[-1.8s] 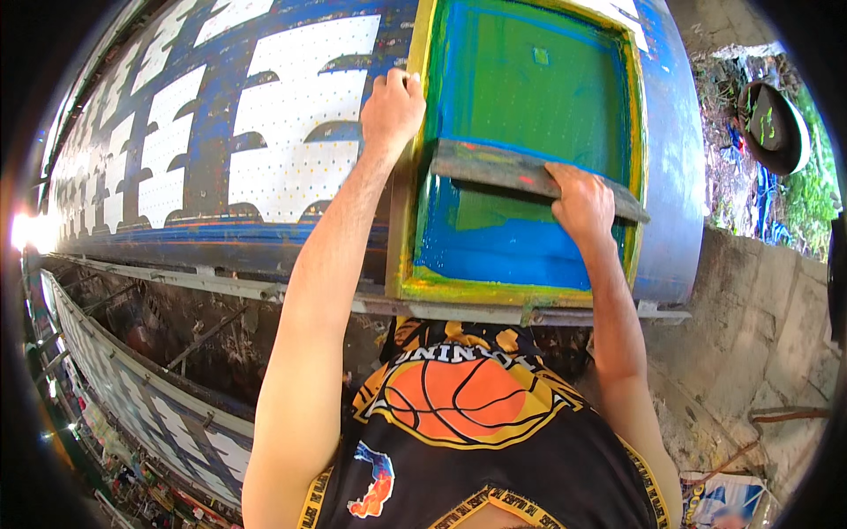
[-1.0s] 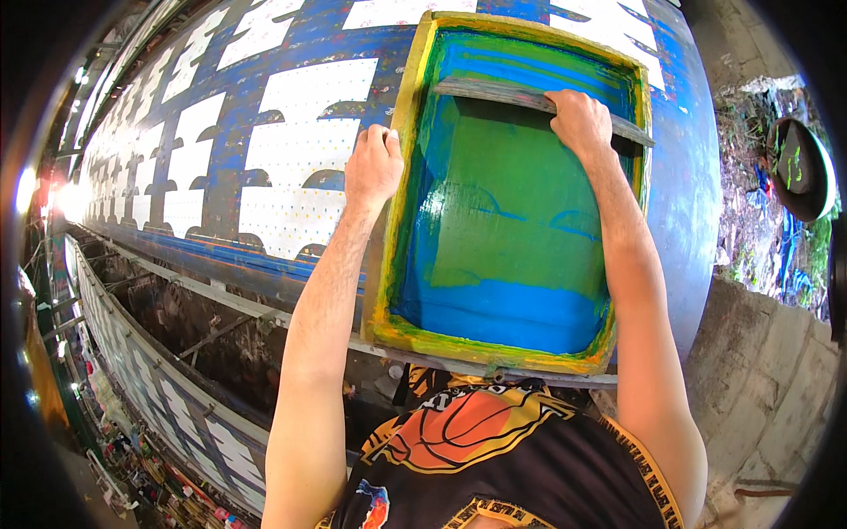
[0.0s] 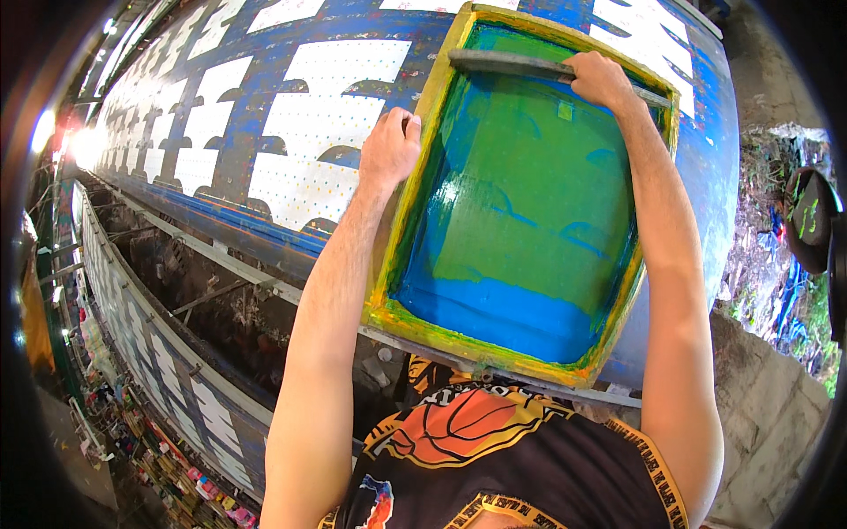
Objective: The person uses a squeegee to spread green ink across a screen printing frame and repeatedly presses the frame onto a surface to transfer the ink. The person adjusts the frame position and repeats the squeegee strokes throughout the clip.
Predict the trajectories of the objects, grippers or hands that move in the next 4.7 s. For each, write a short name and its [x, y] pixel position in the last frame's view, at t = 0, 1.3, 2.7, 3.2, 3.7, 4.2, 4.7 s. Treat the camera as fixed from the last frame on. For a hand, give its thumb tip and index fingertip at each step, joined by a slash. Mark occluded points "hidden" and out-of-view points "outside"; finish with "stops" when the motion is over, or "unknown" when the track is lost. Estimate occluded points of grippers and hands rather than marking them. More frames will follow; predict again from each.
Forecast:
yellow screen printing frame with green mesh: [527, 196] [538, 197] [529, 194] [529, 198] [530, 203] [540, 193] [533, 180]
paint-stained wooden squeegee: [559, 74] [504, 301] [578, 94] [562, 233] [499, 331] [488, 340] [477, 313]
left hand: [413, 116]/[408, 123] [415, 106]/[413, 115] [400, 111]/[403, 120] [414, 102]/[412, 109] [428, 104]/[418, 106] [431, 113]/[410, 103] [414, 110]/[398, 108]
right hand: [576, 78]/[565, 69] [521, 313]/[508, 294] [588, 100]/[592, 98] [561, 243]/[566, 243] [513, 338]/[507, 318] [502, 346]/[501, 337] [613, 327]/[633, 314]

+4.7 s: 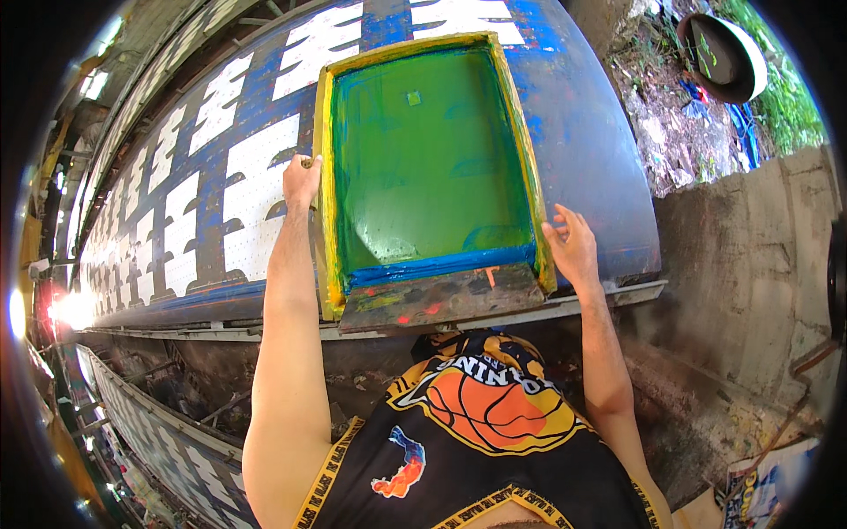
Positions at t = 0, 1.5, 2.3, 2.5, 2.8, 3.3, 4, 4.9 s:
yellow screen printing frame with green mesh: [430, 165] [629, 135] [524, 49] [517, 10] outside outside outside outside
paint-stained wooden squeegee: [443, 296] [675, 261] [637, 111] [622, 67] [594, 16] outside outside outside
left hand: [318, 157]/[309, 162] [528, 120]/[506, 122] [432, 128]/[422, 141] [426, 63]/[414, 74] [427, 8]/[420, 17] outside outside [623, 27]/[634, 39]
right hand: [545, 226]/[559, 207] [711, 184]/[710, 163] [607, 45]/[592, 31] [597, 15]/[583, 4] outside outside outside outside

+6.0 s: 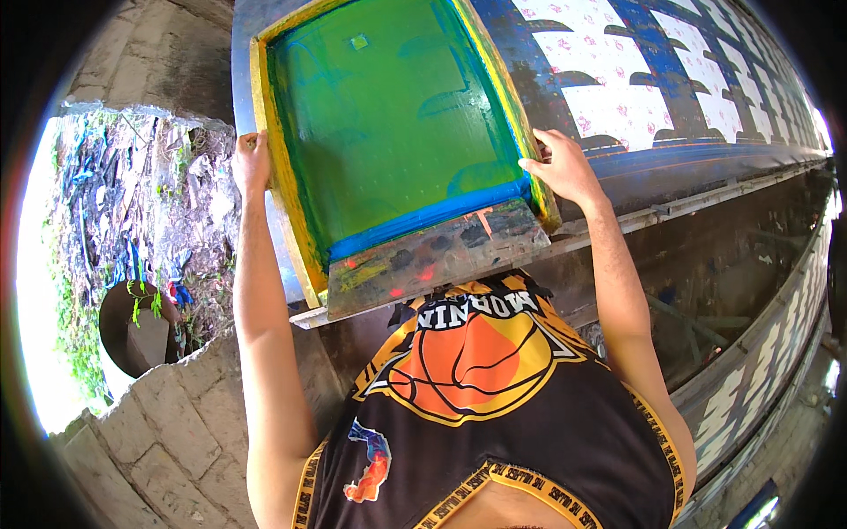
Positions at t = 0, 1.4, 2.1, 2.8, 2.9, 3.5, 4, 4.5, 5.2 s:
yellow screen printing frame with green mesh: [394, 126] [391, 123] [389, 129] [383, 123] [383, 119] [378, 114] [389, 126] [392, 126] [397, 119]
paint-stained wooden squeegee: [437, 258] [430, 233] [426, 234] [391, 116] [379, 83] [357, 2] [367, 36] [424, 212] [435, 243]
right hand: [524, 162]/[536, 133] [467, 229]/[434, 215] [463, 230]/[435, 215] [418, 114]/[398, 103] [403, 78]/[385, 73] outside [386, 30]/[380, 30] [458, 202]/[435, 192] [459, 242]/[440, 230]

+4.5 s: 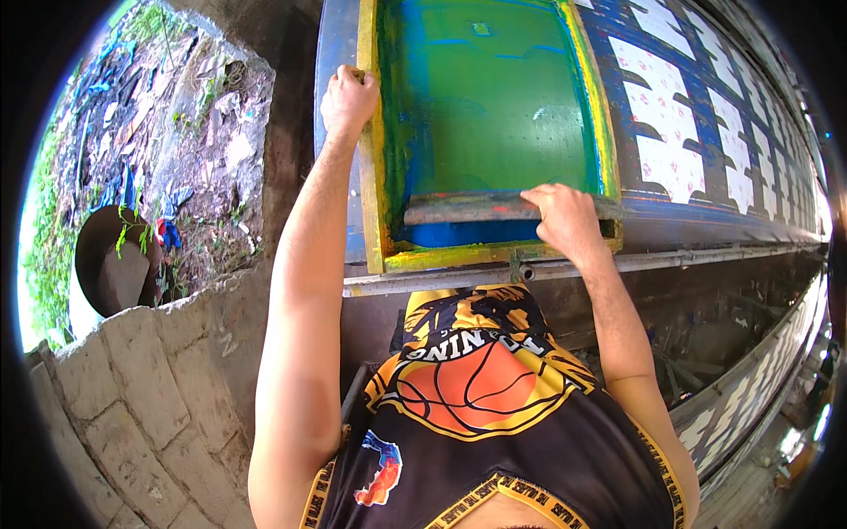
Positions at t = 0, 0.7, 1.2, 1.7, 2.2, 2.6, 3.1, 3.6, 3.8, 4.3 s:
yellow screen printing frame with green mesh: [487, 119] [486, 114] [498, 111] [497, 110] [599, 102] [659, 128] [660, 137] [640, 133] [645, 136] [651, 138]
paint-stained wooden squeegee: [511, 209] [517, 241] [507, 249] [507, 255] [611, 234] [670, 238] [667, 242] [686, 240] [683, 236] [686, 233]
left hand: [369, 72]/[352, 73] [360, 73]/[345, 74] [346, 78]/[332, 80] [337, 84]/[325, 85] [442, 38]/[422, 39] [569, 67]/[547, 64] [571, 76]/[550, 69] [579, 77]/[557, 69] [584, 77]/[562, 69] [592, 76]/[568, 67]
right hand: [547, 209]/[526, 194] [538, 245]/[525, 230] [603, 199]/[605, 178] [602, 195]/[610, 172] [677, 187]/[679, 167] [707, 200]/[711, 182] [706, 207]/[708, 191] [692, 265]/[689, 241] [691, 250]/[686, 231] [702, 238]/[694, 222]

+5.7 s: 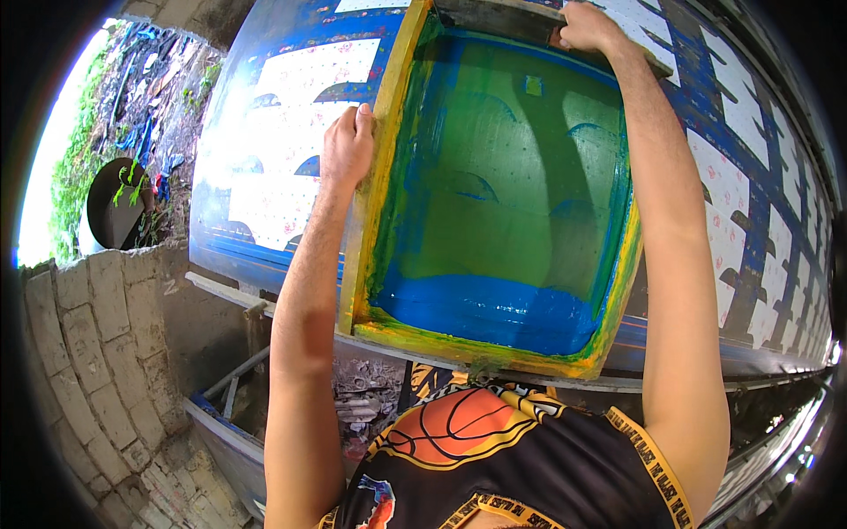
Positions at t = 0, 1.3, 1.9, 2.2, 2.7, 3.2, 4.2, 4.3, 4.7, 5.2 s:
yellow screen printing frame with green mesh: [503, 188] [516, 189] [513, 175] [506, 174] [522, 188] [637, 207] [709, 259] [676, 233] [682, 241] [686, 252]
paint-stained wooden squeegee: [553, 29] [503, 308] [482, 341] [477, 335] [487, 347] [606, 364] [675, 374] [677, 376] [676, 368] [681, 368]
left hand: [364, 106]/[365, 119] [391, 98]/[379, 98] [379, 98]/[368, 96] [373, 99]/[366, 97] [363, 103]/[358, 106] [468, 86]/[453, 83] [633, 163]/[610, 152] [630, 162]/[608, 152] [638, 165]/[614, 155] [646, 171]/[621, 159]
right hand: [570, 37]/[567, 30] [521, 336]/[508, 311] [514, 364]/[523, 329] [623, 313]/[625, 306] [602, 312]/[621, 294] [690, 319]/[700, 299] [724, 340]/[736, 326] [711, 363]/[724, 342] [685, 380]/[685, 363] [693, 374]/[692, 359]

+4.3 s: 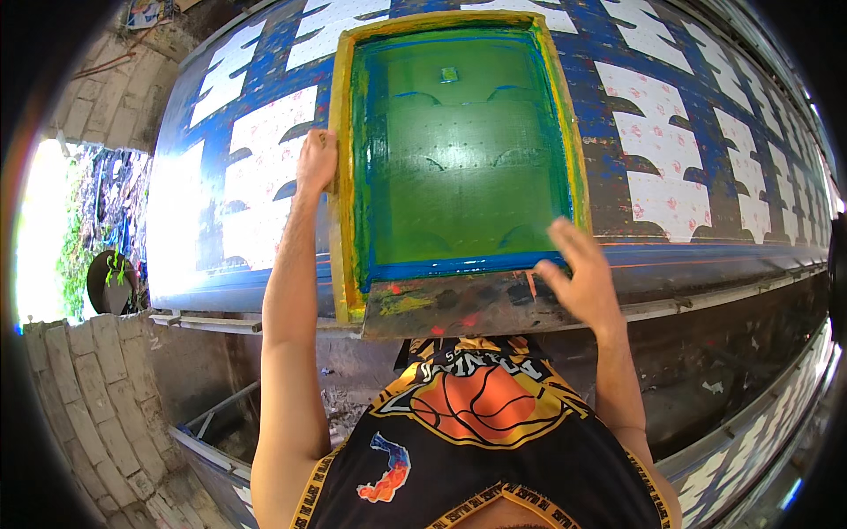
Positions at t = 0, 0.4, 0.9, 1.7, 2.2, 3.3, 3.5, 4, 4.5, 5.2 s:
paint-stained wooden squeegee: [474, 303] [470, 294] [472, 291] [467, 262] [460, 92] [465, 120] [468, 206] [475, 267] [476, 304] [468, 304]
right hand: [541, 274]/[552, 238] [501, 307]/[474, 283] [502, 295]/[480, 275] [499, 266]/[477, 244] [481, 92]/[466, 83] [483, 123]/[481, 118] [502, 205]/[485, 199] [498, 274]/[487, 265] [492, 330]/[485, 301] [574, 251]/[585, 223]

